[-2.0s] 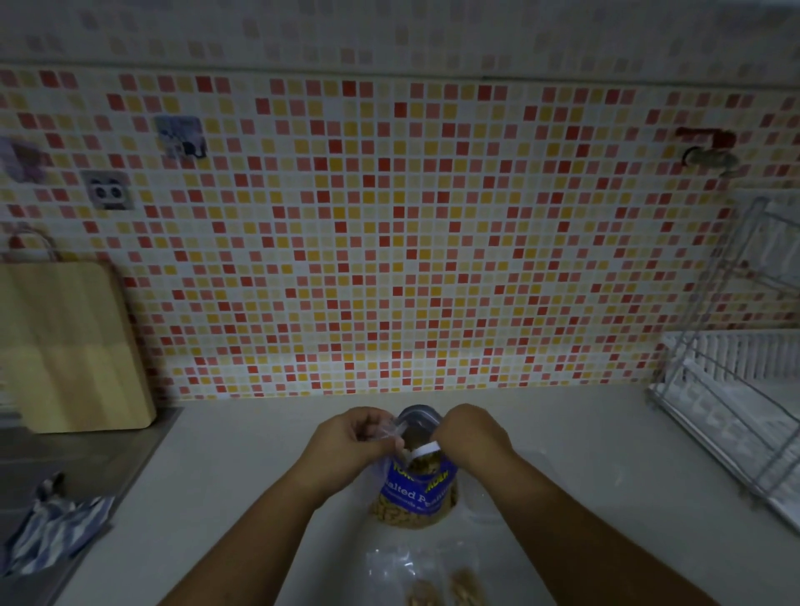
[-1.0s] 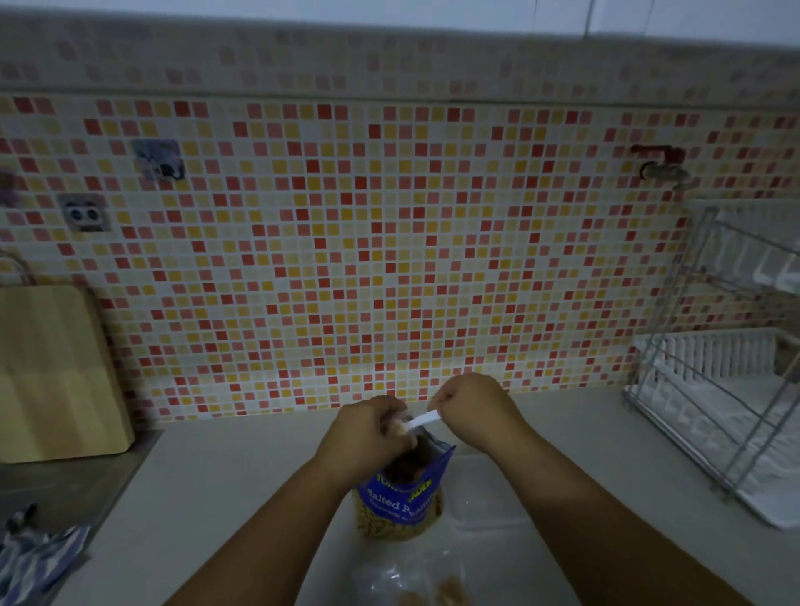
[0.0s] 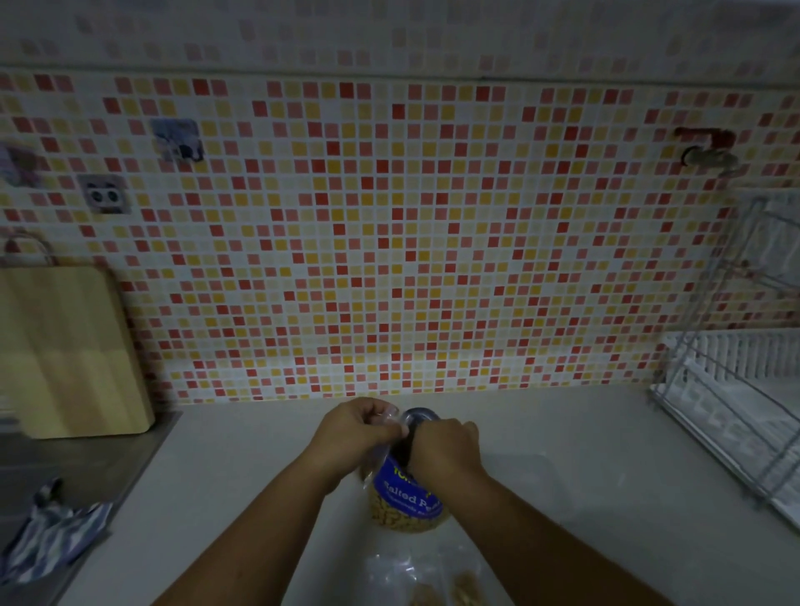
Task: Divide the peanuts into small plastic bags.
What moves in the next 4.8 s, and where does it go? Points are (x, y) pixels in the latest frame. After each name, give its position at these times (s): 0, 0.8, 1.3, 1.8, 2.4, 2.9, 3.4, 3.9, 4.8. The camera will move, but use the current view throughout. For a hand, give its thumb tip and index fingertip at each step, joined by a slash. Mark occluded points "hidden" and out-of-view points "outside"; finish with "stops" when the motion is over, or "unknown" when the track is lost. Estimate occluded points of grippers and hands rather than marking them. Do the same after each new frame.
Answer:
white plastic spoon: (445, 422) (448, 434) (460, 421) (423, 414) (426, 465) (432, 466) (440, 467) stops
small clear plastic bag: (379, 447) (381, 419) (404, 428) (410, 425) (389, 420) (424, 474) (445, 597) (439, 603) (429, 603)
small clear plastic bag: hidden hidden hidden hidden hidden hidden hidden (392, 584) (355, 591)
left hand: (404, 425)/(400, 414) (397, 428)/(387, 393) (421, 436)/(414, 402) (426, 422)/(420, 400) (403, 396)/(391, 374) (432, 442)/(422, 412) (427, 559)/(427, 556) (389, 586)/(379, 550) (344, 568)/(335, 575)
right hand: (408, 464)/(423, 435) (486, 437)/(487, 439) (497, 420)/(500, 422) (427, 399)/(417, 394) (436, 430)/(432, 423) (427, 452)/(428, 456) (450, 567)/(457, 572) (454, 570)/(451, 572) (450, 558)/(465, 554)

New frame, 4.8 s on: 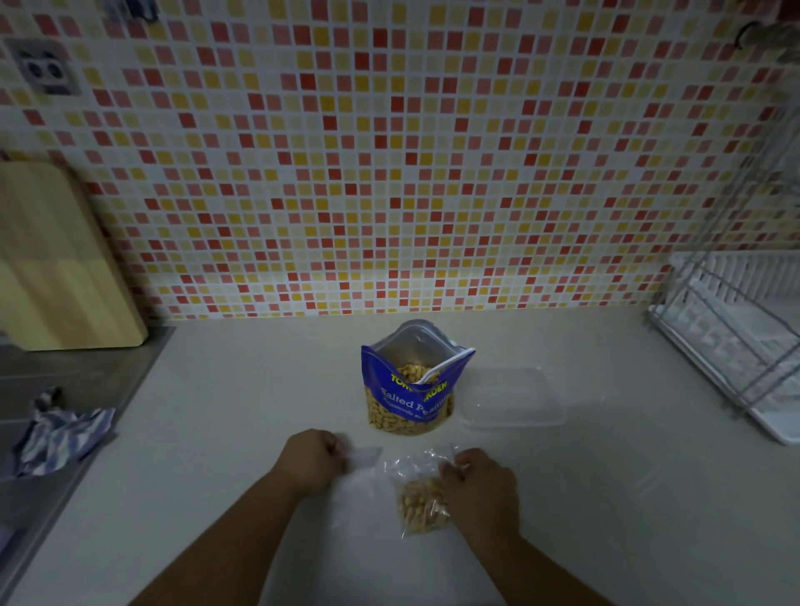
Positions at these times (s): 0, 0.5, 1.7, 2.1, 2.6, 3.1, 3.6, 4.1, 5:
white plastic spoon: (442, 367) (442, 367) (442, 367) (442, 367) (442, 367) (442, 367) (442, 367) (436, 370) (426, 375)
small clear plastic bag: (424, 492) (421, 497) (425, 472) stops
small clear plastic bag: (355, 482) (352, 455) (420, 335) (421, 333) (418, 327) (426, 333) (427, 327) (415, 336) (389, 347)
left hand: (344, 464)/(335, 469) (347, 439)/(342, 446) (417, 338)/(401, 342) (416, 339)/(404, 338) (422, 326)/(424, 322) (432, 316)/(434, 327) (410, 330)/(407, 336) (441, 351)/(429, 298) (411, 363)/(407, 328)
right hand: (444, 456)/(458, 453) (429, 457)/(432, 455) (420, 320)/(418, 331) (419, 315)/(414, 334) (427, 317)/(417, 325) (427, 330)/(429, 340) (444, 319)/(442, 318) (436, 320)/(433, 326) (443, 347)/(443, 331)

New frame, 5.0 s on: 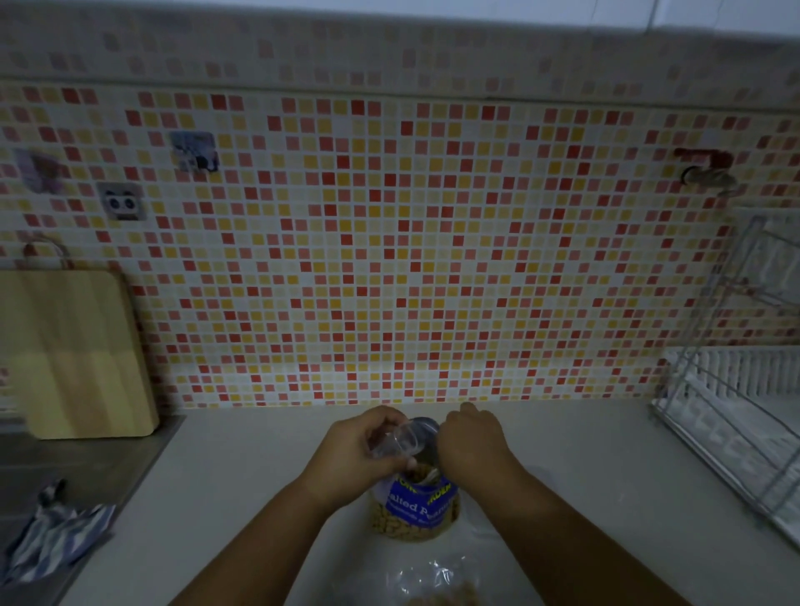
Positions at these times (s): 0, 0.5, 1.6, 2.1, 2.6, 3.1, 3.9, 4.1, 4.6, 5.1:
white plastic spoon: (429, 476) (418, 448) hidden (425, 461) (438, 450) (442, 429) (421, 448) (422, 453) (425, 464) (447, 448)
small clear plastic bag: (392, 447) (388, 451) (384, 466) (383, 464) (366, 440) (404, 437) (373, 446) (378, 453) (380, 452) (375, 440)
left hand: (414, 465)/(410, 429) (408, 454)/(409, 408) (403, 470)/(398, 433) (402, 461)/(398, 427) (383, 445)/(376, 404) (416, 449)/(411, 404) (398, 439)/(386, 413) (397, 447)/(388, 419) (398, 443)/(390, 419) (395, 450)/(390, 411)
right hand: (445, 446)/(445, 429) (437, 441)/(434, 416) (425, 465)/(434, 447) (451, 447)/(455, 452) (485, 450)/(487, 452) (484, 417)/(484, 416) (440, 433)/(438, 423) (425, 469)/(430, 440) (450, 450)/(452, 460) (493, 455)/(501, 448)

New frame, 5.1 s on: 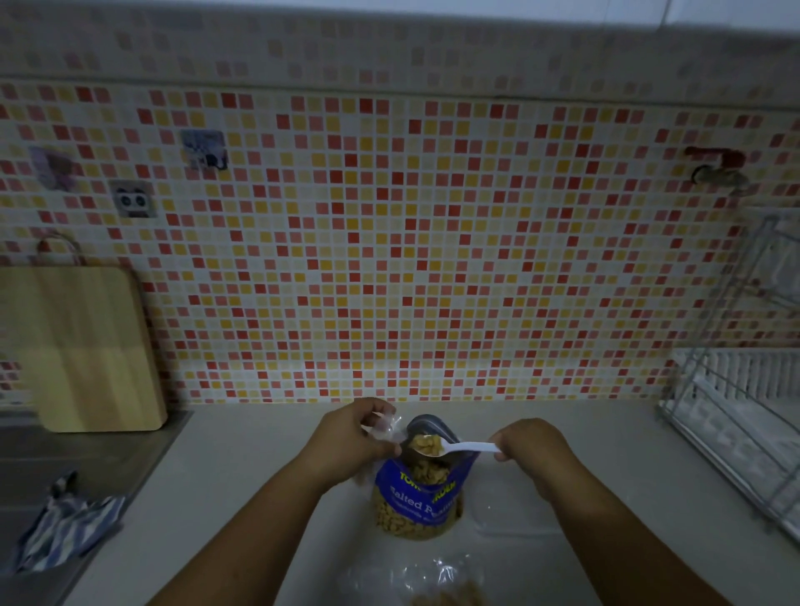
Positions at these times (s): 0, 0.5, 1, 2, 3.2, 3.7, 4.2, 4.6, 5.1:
white plastic spoon: (452, 446) (461, 430) (433, 391) (442, 464) stops
small clear plastic bag: (381, 437) (405, 438) (400, 435) (416, 475) outside outside (405, 589) stops
small clear plastic bag: hidden hidden hidden hidden (353, 565) (347, 527) (407, 545) (428, 467) (430, 449)
left hand: (401, 447)/(396, 408) (421, 459)/(418, 413) (421, 427)/(412, 408) (413, 444)/(417, 434) (343, 553)/(338, 552) (338, 543)/(347, 511) (409, 527)/(411, 527) (427, 469)/(409, 468) (455, 473)/(455, 420)
right hand: (498, 454)/(506, 447) (505, 422)/(504, 411) (480, 382)/(463, 377) (441, 434)/(442, 453) (410, 571)/(408, 574) (396, 565)/(404, 547) (425, 498)/(418, 505) (439, 453)/(430, 447) (447, 425)/(437, 426)

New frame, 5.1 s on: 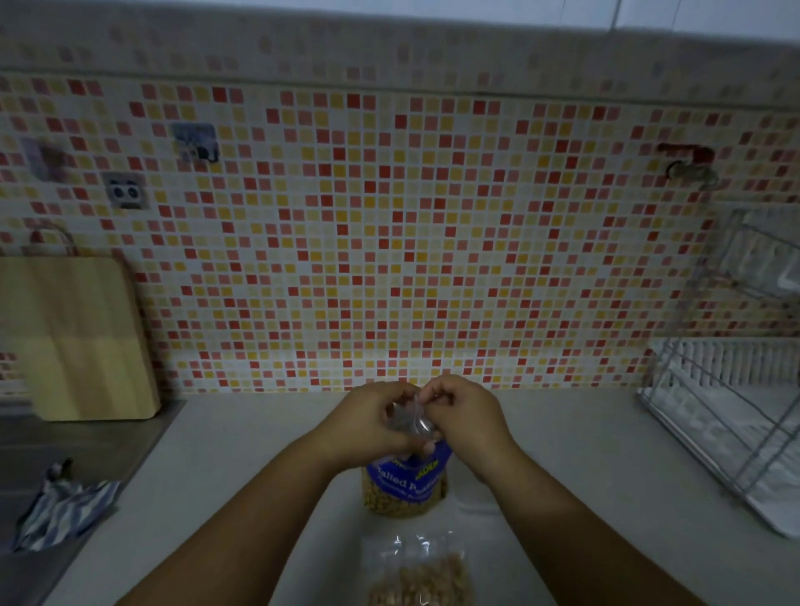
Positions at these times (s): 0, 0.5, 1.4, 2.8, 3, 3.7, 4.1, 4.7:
white plastic spoon: (425, 442) (425, 442) (406, 439) (400, 449) (401, 450) (427, 431) (447, 408) (422, 382)
small clear plastic bag: (411, 425) (397, 412) (379, 424) (371, 430) (372, 429) (366, 401) (391, 416) (400, 400)
left hand: (434, 446)/(435, 399) (418, 423)/(417, 395) (400, 428)/(393, 399) (394, 417)/(390, 398) (394, 413)/(390, 396) (388, 407)/(381, 383) (404, 433)/(400, 396) (421, 408)/(413, 387)
right hand: (428, 403)/(417, 403) (427, 392)/(408, 390) (426, 427)/(426, 408) (414, 431)/(416, 437) (415, 433)/(418, 435) (469, 435)/(469, 434) (488, 406)/(485, 400) (466, 380)/(447, 376)

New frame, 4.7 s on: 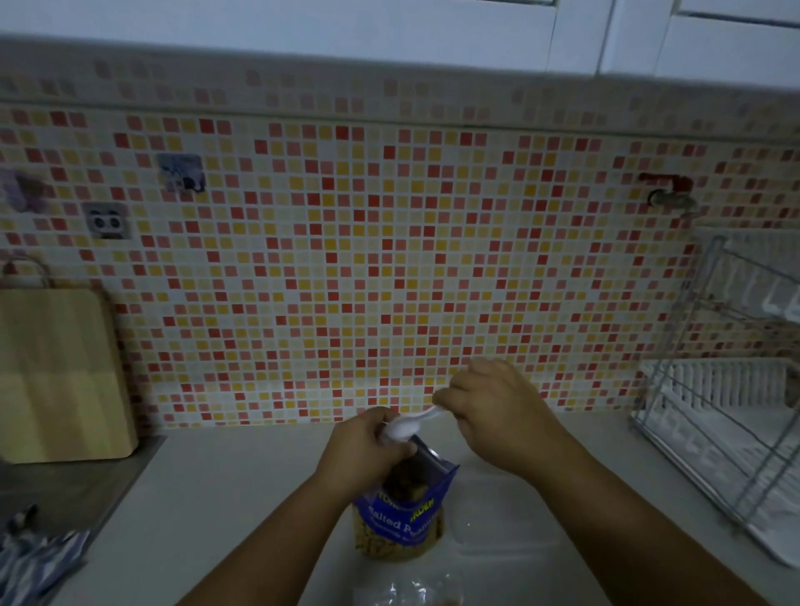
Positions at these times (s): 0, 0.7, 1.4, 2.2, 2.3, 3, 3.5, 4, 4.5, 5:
white plastic spoon: (415, 420) (412, 449) (410, 472) (440, 433) (432, 437) (418, 469) hidden hidden hidden (432, 497)
small clear plastic bag: (392, 437) (371, 459) (366, 453) (390, 446) (398, 445) (357, 446) (372, 454) (394, 475) (381, 509) (380, 514)
left hand: (415, 445)/(406, 422) (395, 459)/(387, 439) (386, 436)/(384, 423) (405, 459)/(399, 420) (410, 460)/(405, 420) (379, 423)/(370, 404) (392, 425)/(381, 409) (379, 431)/(388, 437) (375, 465)/(385, 474) (366, 471)/(376, 481)
right hand: (461, 416)/(441, 411) (419, 480)/(425, 460) (445, 474)/(445, 468) (489, 433)/(473, 419) (473, 432)/(463, 419) (438, 444)/(438, 436) (380, 462)/(386, 439) (406, 458)/(404, 468) (386, 471)/(386, 482) (401, 488)/(398, 489)

